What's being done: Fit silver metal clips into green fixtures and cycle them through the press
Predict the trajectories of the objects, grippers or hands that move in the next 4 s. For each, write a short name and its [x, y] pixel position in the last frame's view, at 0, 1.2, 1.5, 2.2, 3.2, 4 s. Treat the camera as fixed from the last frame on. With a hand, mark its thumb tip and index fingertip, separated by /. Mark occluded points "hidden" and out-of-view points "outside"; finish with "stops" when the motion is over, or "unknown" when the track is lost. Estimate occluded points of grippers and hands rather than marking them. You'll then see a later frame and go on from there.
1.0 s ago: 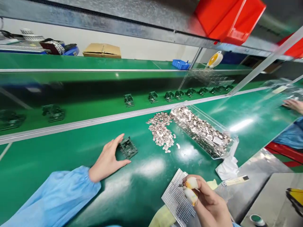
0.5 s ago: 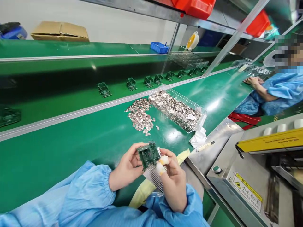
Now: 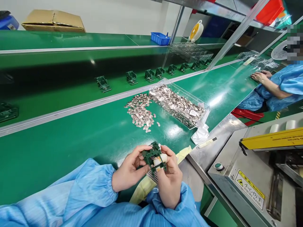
green plastic fixture: [154, 157] [164, 173] [173, 158] [173, 157] [174, 160] [176, 164]
left hand: [152, 167]/[152, 150] [163, 174]/[163, 162] [174, 164]/[171, 150] [173, 162]/[171, 150] [173, 163]/[173, 152] [171, 165]/[174, 156]
right hand: [157, 165]/[155, 158] [173, 177]/[174, 173] [175, 178]/[169, 180] [167, 181]/[164, 187] [176, 165]/[174, 163] [173, 164]/[174, 163]

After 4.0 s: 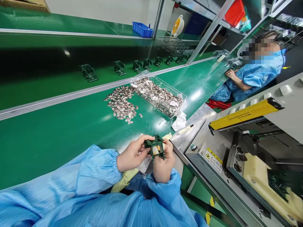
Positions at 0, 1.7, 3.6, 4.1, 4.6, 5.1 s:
green plastic fixture: [155, 148] outside hidden hidden hidden hidden
green plastic fixture: [283, 185] outside [182, 151] [71, 77] [82, 77] [82, 77]
green plastic fixture: hidden hidden outside outside outside [10, 92]
left hand: [151, 149]/[154, 141] outside/[302, 167] [178, 164]/[190, 147] [72, 77]/[53, 68] [3, 81]/outside [28, 91]/[8, 81]
right hand: [153, 148]/[154, 147] outside unknown

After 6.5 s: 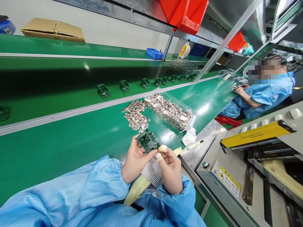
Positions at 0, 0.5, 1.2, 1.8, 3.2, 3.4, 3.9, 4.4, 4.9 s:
green plastic fixture: [148, 141] [146, 141] [156, 155] [156, 156] [160, 172] [161, 156] [169, 151] [169, 151] [167, 148]
small silver metal clips: [158, 151] [155, 154] hidden hidden hidden hidden hidden hidden [169, 176]
left hand: [158, 151]/[147, 139] [157, 152]/[147, 137] [156, 161]/[155, 148] [156, 163]/[156, 150] [156, 174]/[160, 163] [163, 161]/[161, 150] [166, 155]/[169, 145] [166, 153]/[169, 144] [167, 152]/[166, 141]
right hand: [155, 155]/[157, 150] [154, 157]/[154, 154] [160, 165]/[158, 158] [159, 164]/[157, 160] [164, 171]/[168, 173] [178, 176]/[174, 173] [162, 174]/[158, 178] [161, 179]/[162, 188] [173, 179]/[169, 180]

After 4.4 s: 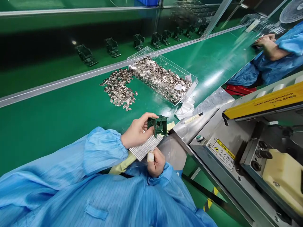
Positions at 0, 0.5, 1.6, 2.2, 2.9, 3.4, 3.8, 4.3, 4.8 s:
green plastic fixture: [158, 126] [153, 123] [153, 127] [152, 128] [156, 131] [156, 133] [157, 136] stops
small silver metal clips: hidden [158, 151] [164, 137] [162, 135] hidden hidden hidden hidden hidden
left hand: [154, 129]/[157, 119] [154, 127]/[154, 116] [152, 129]/[153, 120] [152, 129]/[153, 121] [150, 134]/[156, 124] [152, 135]/[157, 126] [154, 137]/[158, 127] [154, 140]/[158, 129] [154, 139]/[157, 130]
right hand: [149, 154]/[151, 161] [161, 154]/[157, 155] [163, 143]/[163, 139] [160, 137]/[158, 133] [159, 136]/[165, 129] [160, 133]/[164, 129] [155, 135]/[164, 129] [158, 140]/[165, 128] [159, 139]/[163, 129]

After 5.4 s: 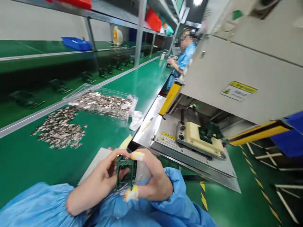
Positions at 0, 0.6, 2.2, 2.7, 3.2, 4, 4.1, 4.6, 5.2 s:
green plastic fixture: [210, 132] [213, 126] [153, 159] [147, 147] outside [12, 108] stops
green plastic fixture: [126, 172] [242, 147] [200, 129] stops
green plastic fixture: hidden hidden hidden outside outside outside outside outside [65, 157]
small silver metal clips: hidden hidden hidden hidden hidden hidden hidden [61, 122] [95, 153]
left hand: [129, 170]/[131, 156] [222, 135]/[213, 117] [150, 175]/[157, 151] [140, 157]/[148, 142] outside outside outside outside [85, 163]/[72, 149]
right hand: [125, 203]/[132, 159] [246, 151]/[256, 141] unknown

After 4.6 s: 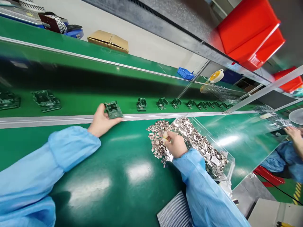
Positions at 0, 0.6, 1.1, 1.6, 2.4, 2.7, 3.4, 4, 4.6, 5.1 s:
green plastic fixture: [114, 110] [187, 207] [192, 218] [192, 222] outside outside [208, 226] outside outside outside
small silver metal clips: [164, 136] [200, 223] [187, 222] hidden hidden hidden hidden outside hidden hidden
left hand: [123, 119]/[112, 110] [187, 222]/[177, 186] outside/[184, 199] [185, 220]/[184, 204] outside/[184, 218] outside/[189, 212] [200, 224]/[192, 201] [198, 226]/[192, 204] outside/[197, 214] outside/[203, 224]
right hand: [166, 140]/[163, 139] outside/[202, 226] [185, 226]/[185, 220] [184, 226]/[186, 218] outside outside outside outside outside outside

